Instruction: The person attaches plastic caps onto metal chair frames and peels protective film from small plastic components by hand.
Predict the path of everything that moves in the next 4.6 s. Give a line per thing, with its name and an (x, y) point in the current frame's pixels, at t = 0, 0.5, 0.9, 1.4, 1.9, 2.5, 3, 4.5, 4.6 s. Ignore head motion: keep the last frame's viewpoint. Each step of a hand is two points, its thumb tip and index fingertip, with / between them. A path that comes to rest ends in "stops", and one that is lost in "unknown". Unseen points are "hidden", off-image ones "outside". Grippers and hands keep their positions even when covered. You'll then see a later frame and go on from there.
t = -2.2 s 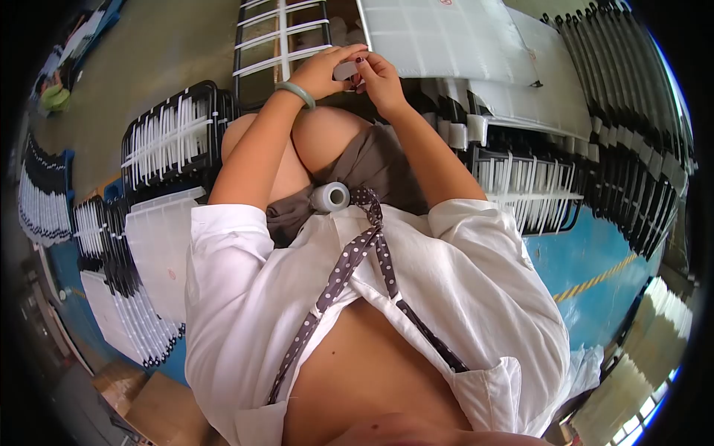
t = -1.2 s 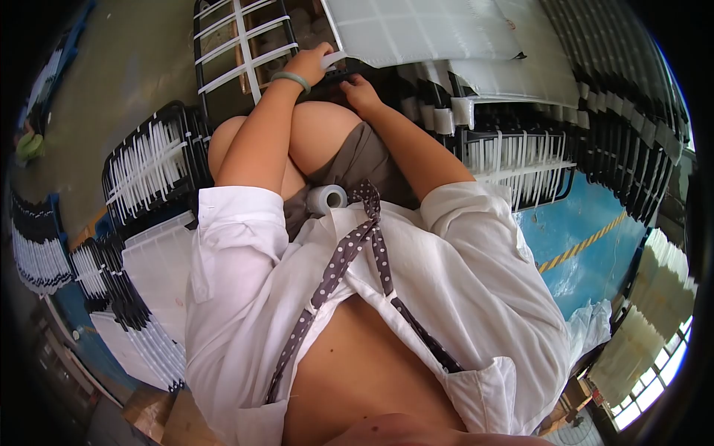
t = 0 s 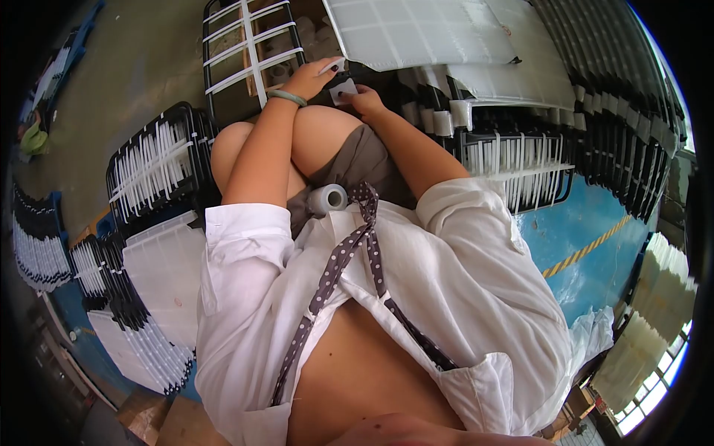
small roll of clear wrapping film: (327, 198) (327, 198) (327, 198) (327, 198) (327, 198) (327, 198) (317, 197) (347, 95) (348, 93)
left hand: (335, 71)/(340, 58) (335, 84)/(340, 65) (338, 87)/(339, 68) (339, 86)/(335, 75) (335, 83)/(338, 66) (334, 77)/(335, 81) (333, 78)/(328, 69) (337, 83)/(331, 81) (332, 81)/(329, 80)
right hand: (337, 95)/(341, 88) (338, 99)/(342, 89) (340, 107)/(343, 100) (343, 109)/(342, 106) (341, 88)/(335, 94) (335, 92)/(328, 90) (325, 189)/(320, 185) (348, 87)/(344, 80) (347, 87)/(340, 79)

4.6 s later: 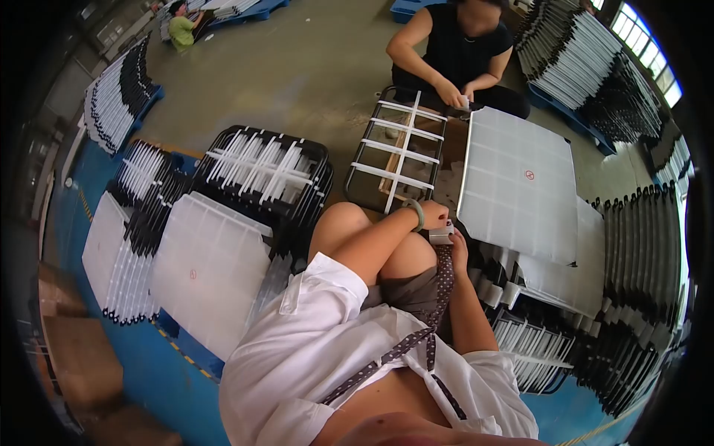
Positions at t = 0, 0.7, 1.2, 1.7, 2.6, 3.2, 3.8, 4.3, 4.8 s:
left hand: (443, 223)/(441, 221) (443, 221)/(442, 219) (444, 215)/(442, 214) (445, 215)/(442, 213) (446, 215)/(446, 208) (442, 215)/(444, 213) (442, 216)/(443, 217) (444, 215)/(444, 215) (443, 216)/(442, 204)
right hand: (450, 234)/(448, 225) (450, 235)/(447, 232) (446, 237)/(443, 233) (444, 244)/(444, 239) (438, 247)/(439, 237) (442, 243)/(443, 236) (440, 246)/(448, 239) (443, 235)/(446, 231) (440, 239)/(446, 230)

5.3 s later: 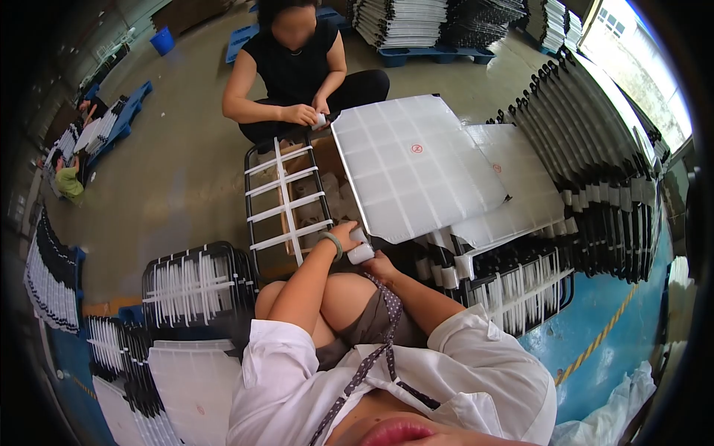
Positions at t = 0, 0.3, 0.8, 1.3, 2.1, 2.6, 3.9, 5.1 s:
small roll of clear wrapping film: (358, 235) (357, 234) (352, 232) (344, 225) (367, 254) (365, 266) (366, 265) (356, 242)
left hand: (360, 243)/(354, 222) (359, 245)/(353, 232) (357, 244)/(348, 225) (355, 239)/(343, 219) (362, 265)/(361, 243) (362, 278)/(359, 258) (361, 255)/(356, 248) (352, 245)/(351, 235)
right hand: (361, 263)/(363, 249) (361, 263)/(362, 252) (362, 247)/(360, 247) (361, 246)/(363, 249) (384, 245)/(365, 241) (364, 257)/(359, 254) (368, 273)/(371, 257) (361, 273)/(358, 247)

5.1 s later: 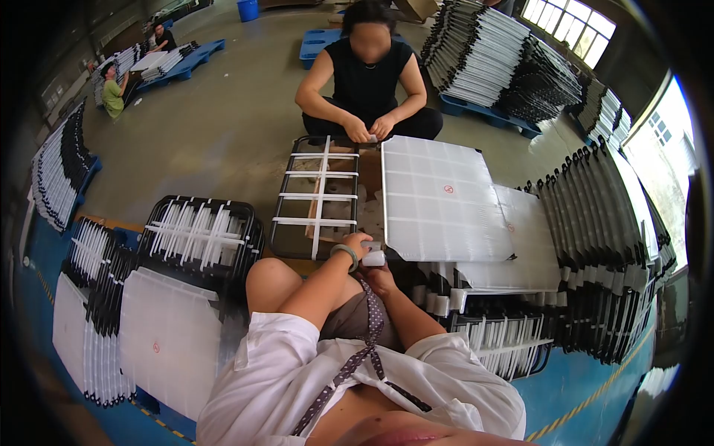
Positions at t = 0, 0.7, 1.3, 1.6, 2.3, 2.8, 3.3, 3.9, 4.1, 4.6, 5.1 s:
small roll of clear wrapping film: (371, 246) (371, 239) (371, 244) (372, 247) (375, 255) (364, 242) (381, 262) (379, 263) (379, 263) (369, 276) (369, 276)
left hand: (367, 247)/(369, 239) (377, 245)/(367, 230) (373, 260)/(372, 230) (371, 258)/(373, 234) (373, 264)/(371, 252) (376, 246)/(366, 237) (380, 272)/(381, 257) (372, 278)/(378, 253) (375, 278)/(376, 256) (367, 255)/(366, 247) (370, 264)/(371, 258)
right hand: (365, 275)/(370, 253) (365, 271)/(365, 252) (365, 269)/(362, 256) (367, 271)/(366, 258) (383, 266)/(378, 259) (380, 263)/(384, 260) (380, 265)/(379, 264) (380, 261)/(376, 262) (375, 265)/(374, 264) (374, 271)/(375, 267) (374, 273)/(376, 268)

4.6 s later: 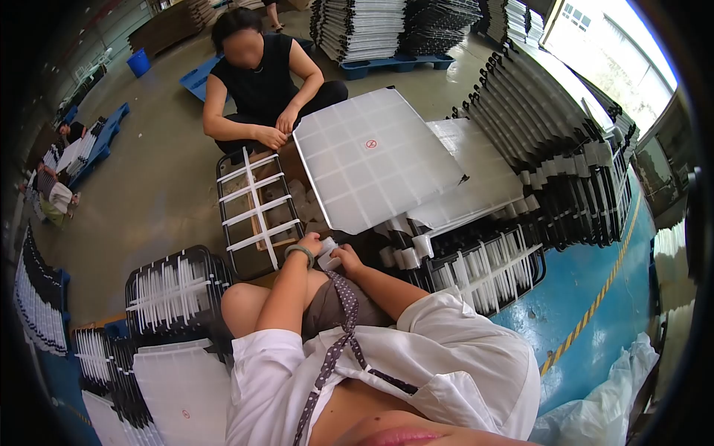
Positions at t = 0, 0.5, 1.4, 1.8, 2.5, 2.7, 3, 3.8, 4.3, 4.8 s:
small roll of clear wrapping film: (329, 261) (329, 260) hidden hidden hidden hidden hidden hidden (367, 262) (314, 296)
left hand: (320, 242)/(317, 235) (326, 248)/(325, 243) (326, 250)/(323, 240) (335, 249)/(323, 239) (329, 250)/(323, 238) (326, 249)/(319, 236) (323, 249)/(325, 236) (329, 252)/(329, 234) stops
right hand: (330, 254)/(331, 249) (332, 256)/(332, 250) (326, 251)/(326, 243) (328, 253)/(330, 246) (341, 253)/(342, 238) (365, 268)/(365, 255) (357, 257)/(358, 262) (362, 252)/(360, 258) (368, 248)/(356, 256) (296, 281)/(291, 295)

